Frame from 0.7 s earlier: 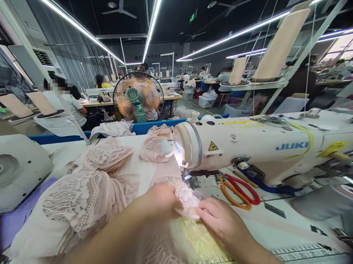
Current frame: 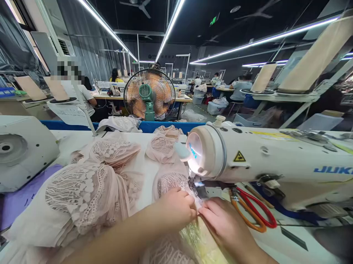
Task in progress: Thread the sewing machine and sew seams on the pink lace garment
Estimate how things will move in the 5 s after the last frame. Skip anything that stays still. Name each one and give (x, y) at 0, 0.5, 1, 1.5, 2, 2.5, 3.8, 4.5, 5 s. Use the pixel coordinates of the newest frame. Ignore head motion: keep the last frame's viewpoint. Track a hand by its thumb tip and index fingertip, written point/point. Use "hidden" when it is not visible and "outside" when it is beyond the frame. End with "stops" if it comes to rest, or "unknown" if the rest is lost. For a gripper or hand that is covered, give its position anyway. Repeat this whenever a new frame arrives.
pink lace bra garment: (168, 209) (169, 212) (170, 214) (164, 212) (166, 209) (172, 208) (178, 204) stops
left hand: (190, 216)/(188, 217) (188, 210)/(190, 208) (187, 206)/(191, 202) (180, 189)/(185, 185) (191, 229)/(193, 224) (181, 192)/(183, 194) (203, 226)/(190, 202) (193, 213)/(187, 191) (191, 229)/(187, 198)
right hand: (203, 211)/(204, 219) (204, 214)/(197, 209) (205, 209)/(196, 202) (204, 209)/(197, 203) (223, 218)/(212, 212) (205, 242)/(199, 237) (204, 222)/(193, 206) (200, 212)/(192, 197) (213, 233)/(202, 229)

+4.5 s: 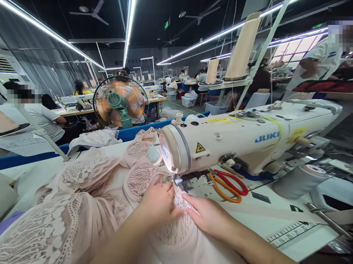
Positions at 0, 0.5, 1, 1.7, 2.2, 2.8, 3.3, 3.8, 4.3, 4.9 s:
pink lace bra garment: (168, 209) (169, 209) (170, 202) (168, 200) (168, 198) (165, 191) (163, 188) (155, 174) (151, 168) (149, 166)
left hand: (183, 212)/(174, 191) (183, 229)/(175, 199) (167, 220)/(166, 187) (160, 195)/(162, 173) (158, 189)/(160, 172) (199, 246)/(194, 224) (183, 238)/(186, 212) (170, 215)/(180, 202) (171, 210)/(182, 198) (167, 203)/(178, 193)
right hand: (188, 208)/(180, 196) (203, 224)/(194, 223) (202, 213)/(188, 205) (198, 218)/(179, 192) (209, 225)/(184, 199) (227, 244)/(207, 234) (224, 240)/(199, 225) (205, 219)/(189, 206) (207, 220)/(184, 196) (210, 223)/(186, 202)

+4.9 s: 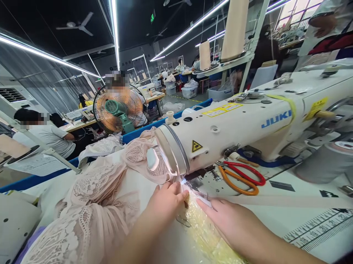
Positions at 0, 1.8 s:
pink lace bra garment: (154, 169) (146, 155)
pink lace bra garment: (74, 231) (80, 260)
left hand: (177, 205)/(188, 192) (34, 243)/(28, 248)
right hand: (225, 222)/(197, 201) (212, 217)/(200, 209)

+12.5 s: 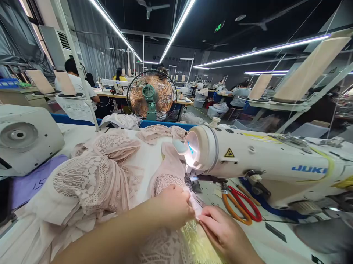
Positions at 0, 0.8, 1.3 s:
pink lace bra garment: (168, 209) (165, 204) (162, 201)
left hand: (185, 225)/(189, 217) (180, 198)/(182, 200) (178, 186)/(179, 186)
right hand: (202, 221)/(200, 226) (198, 201)/(192, 199) (198, 200)/(191, 195)

